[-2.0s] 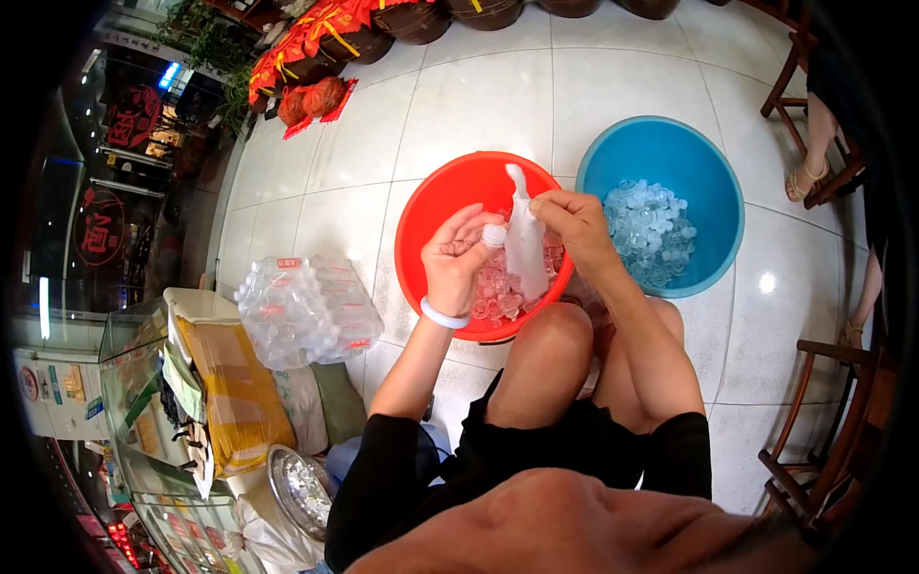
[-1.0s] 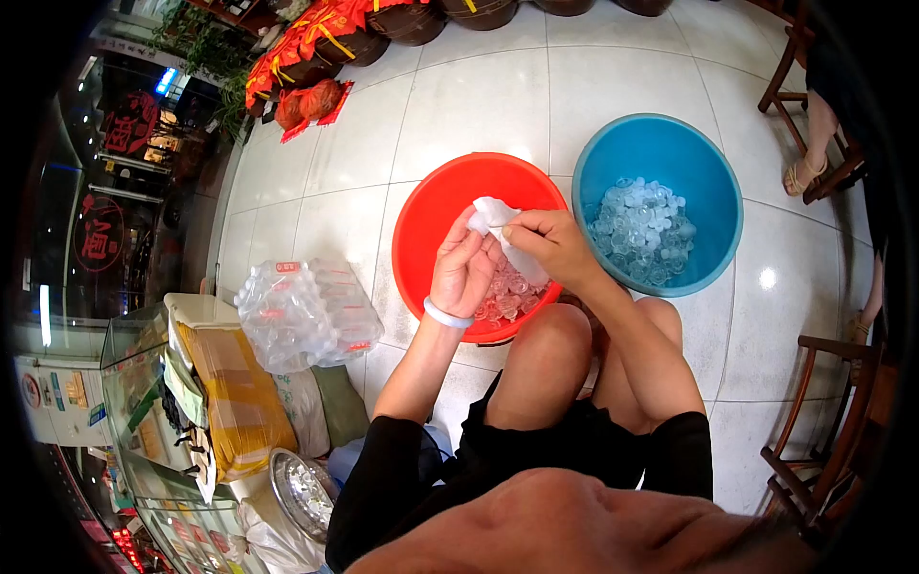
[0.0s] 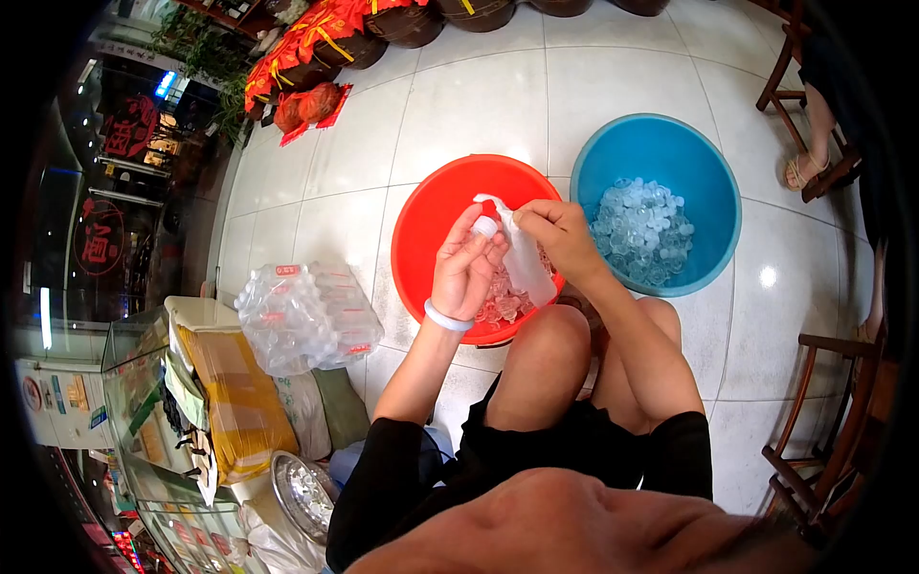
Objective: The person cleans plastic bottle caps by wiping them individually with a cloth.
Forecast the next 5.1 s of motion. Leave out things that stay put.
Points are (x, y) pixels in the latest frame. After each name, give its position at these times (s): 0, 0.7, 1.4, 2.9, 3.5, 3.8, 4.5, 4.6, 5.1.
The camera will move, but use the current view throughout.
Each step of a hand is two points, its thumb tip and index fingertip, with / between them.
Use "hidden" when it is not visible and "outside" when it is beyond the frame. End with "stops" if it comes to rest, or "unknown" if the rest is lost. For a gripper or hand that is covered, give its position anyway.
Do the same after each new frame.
white wiping cloth: (521, 253) (522, 246) (516, 243) (530, 250) (524, 251) (525, 251) (520, 252) (520, 252) (534, 239)
left hand: (479, 239)/(480, 215) (469, 228)/(487, 212) (468, 223)/(487, 218) (496, 245)/(496, 226) (482, 236)/(485, 212) (485, 237)/(482, 212) (487, 248)/(483, 221) stops
right hand: (522, 215)/(515, 229) (518, 221)/(513, 231) (518, 228)/(520, 236) (523, 219)/(520, 236) (519, 230)/(514, 241) (519, 231)/(516, 244) (519, 238)/(515, 250) (518, 241)/(512, 250) (539, 208)/(539, 227)

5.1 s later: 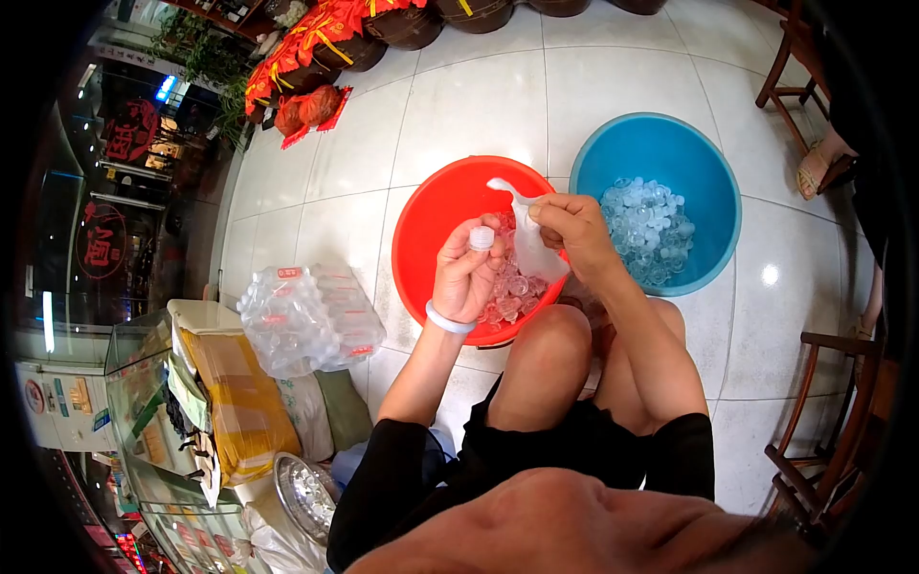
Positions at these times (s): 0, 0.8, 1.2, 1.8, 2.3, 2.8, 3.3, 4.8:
white wiping cloth: (531, 240) (528, 246) (520, 254) (517, 256) (523, 264) stops
left hand: (481, 251)/(475, 222) (476, 248)/(477, 214) (482, 247)/(481, 216) (492, 257)/(489, 223) (480, 250)/(481, 223) (483, 254)/(484, 219) (480, 255)/(486, 223) (482, 256)/(494, 226)
right hand: (535, 209)/(536, 228) (530, 220)/(524, 234) (516, 245)/(514, 253) (516, 254)/(518, 266) (524, 241)/(528, 256) (521, 246)/(523, 259) stops

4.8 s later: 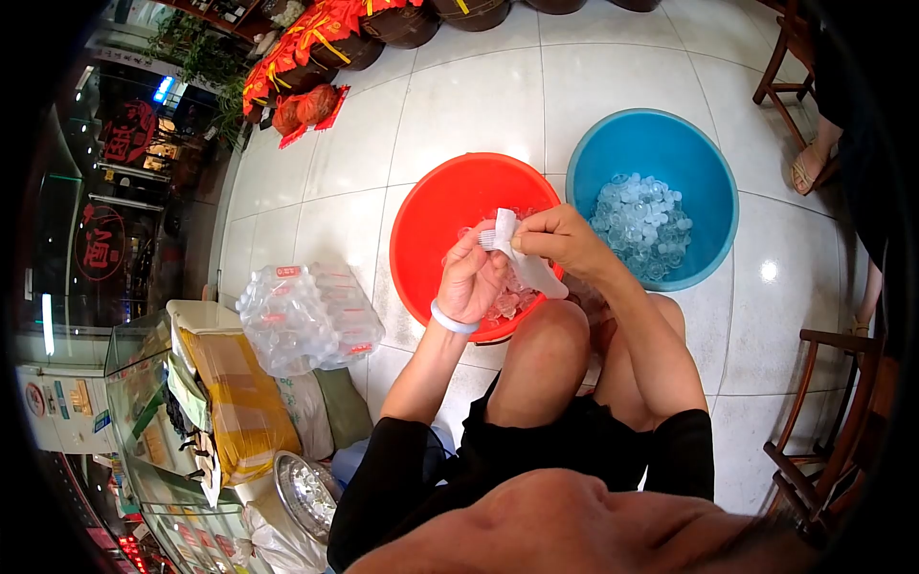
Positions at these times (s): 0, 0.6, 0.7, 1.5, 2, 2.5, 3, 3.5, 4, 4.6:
white wiping cloth: (524, 258) (521, 253) (523, 249) (531, 248) (527, 258) (506, 229) (537, 239) (541, 238) (542, 238) (478, 218)
small white plastic cap: (488, 240) (478, 228) (478, 228) (490, 239) (498, 246) (504, 240) (479, 225) (492, 236) (500, 241) (567, 209)
left hand: (478, 251)/(490, 221) (473, 241)/(482, 221) (461, 233)/(479, 221) (461, 229)/(495, 229) (478, 231)/(499, 238) (493, 241)/(501, 241) (458, 224)/(478, 210) (501, 249)/(485, 220) (513, 251)/(496, 230) (572, 227)/(575, 200)
right hand: (520, 244)/(520, 256) (525, 226)/(521, 236) (532, 215)/(526, 226) (525, 228)/(521, 241) (521, 244)/(527, 248) (523, 239)/(531, 244) (541, 207)/(538, 222) (542, 200)/(540, 213) (540, 202)/(540, 215) (496, 230)/(498, 230)

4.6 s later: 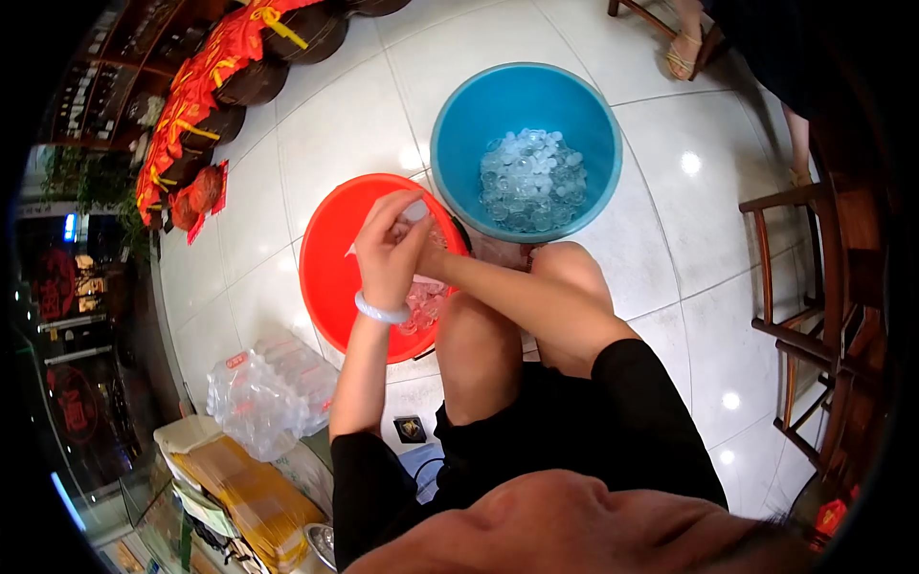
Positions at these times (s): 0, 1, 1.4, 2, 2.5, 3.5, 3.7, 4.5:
white wiping cloth: (353, 250) (382, 218) (365, 207) (375, 200) (376, 204) (370, 215) stops
left hand: (425, 225)/(417, 199) (355, 323)/(347, 328) (398, 287)/(393, 276) (375, 262)/(373, 263) (364, 261)/(360, 264) (409, 264)/(397, 271) (406, 262)/(396, 271) (348, 265)/(370, 254)
right hand: (374, 253)/(377, 252) (369, 186)/(373, 196) (369, 176)/(371, 187) (379, 168)/(379, 179) (376, 179)/(376, 187) (366, 194)/(369, 202) (363, 194)/(366, 201) (360, 189)/(360, 199)

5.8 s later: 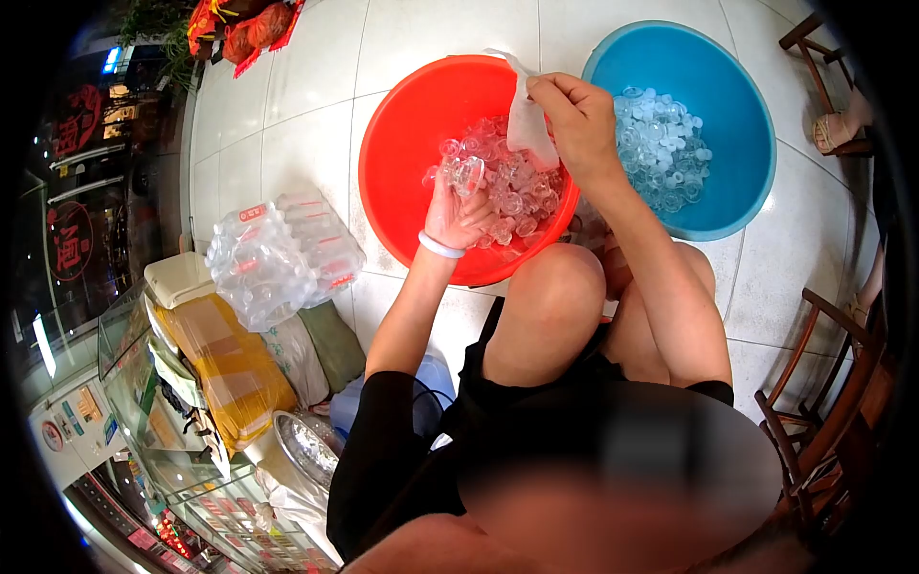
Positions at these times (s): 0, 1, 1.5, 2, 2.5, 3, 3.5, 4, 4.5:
white wiping cloth: (527, 118) (524, 118) (526, 101) (512, 113) (519, 111) (518, 99) (515, 110) (524, 114) (533, 117)
clear plastic cap: (468, 174) (445, 140) hidden hidden hidden hidden hidden hidden hidden
small white plastic cap: hidden hidden hidden hidden hidden (498, 172) (489, 179) (480, 172) (492, 177)
left hand: (440, 162)/(480, 175) (453, 148)/(449, 131) (466, 156)/(450, 144) (485, 176)/(484, 176) (486, 171)/(485, 174) (489, 169)/(492, 166) (473, 173)/(492, 164) (462, 178)/(480, 156) (490, 191)/(490, 158)
right hand: (533, 84)/(523, 94) (529, 93)/(523, 105) (531, 103)/(524, 110) (520, 110)/(514, 114) (527, 111)/(520, 117) (522, 104)/(516, 109) (518, 88)/(513, 99) (532, 87)/(524, 98) (531, 91)/(525, 100)

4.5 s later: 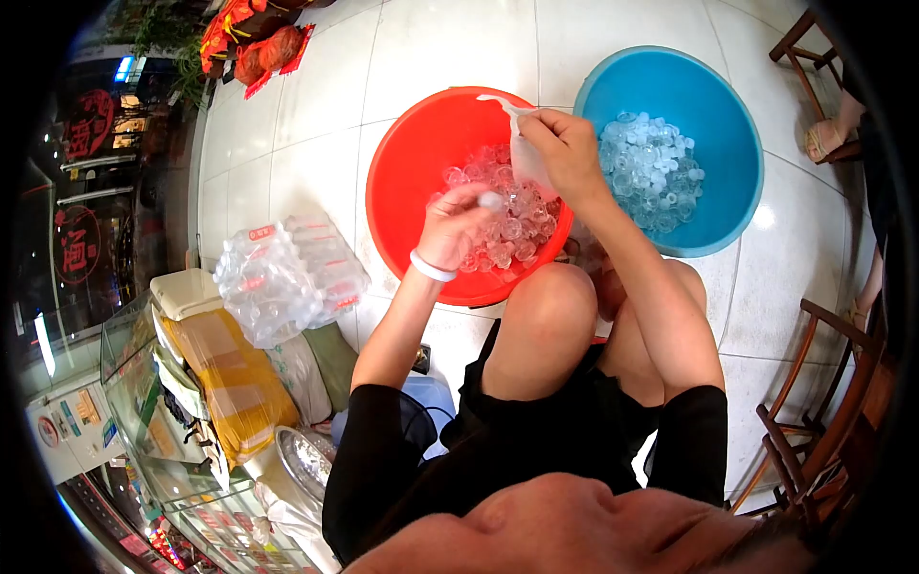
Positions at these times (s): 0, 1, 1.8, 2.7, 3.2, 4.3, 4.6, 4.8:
white wiping cloth: (526, 146) (495, 186) (502, 203) (500, 204) (498, 207) (506, 202) (510, 166) (521, 165)
small white plastic cap: (490, 202) (460, 183) (465, 189) (461, 192) (455, 192) (470, 193) (450, 200) hidden
left hand: (488, 215)/(488, 185) (470, 198)/(443, 165) (469, 210)/(452, 177) (461, 210)/(448, 174) (461, 207)/(441, 172) (471, 209)/(452, 172) (444, 192)/(453, 186) (475, 201)/(475, 210)
right hand: (523, 123)/(519, 131) (495, 176)/(496, 181) (499, 191)/(504, 195) (497, 185)/(501, 194) (494, 200)/(499, 204) (497, 186)/(504, 193) (514, 144)/(523, 156) (521, 137)/(526, 149)

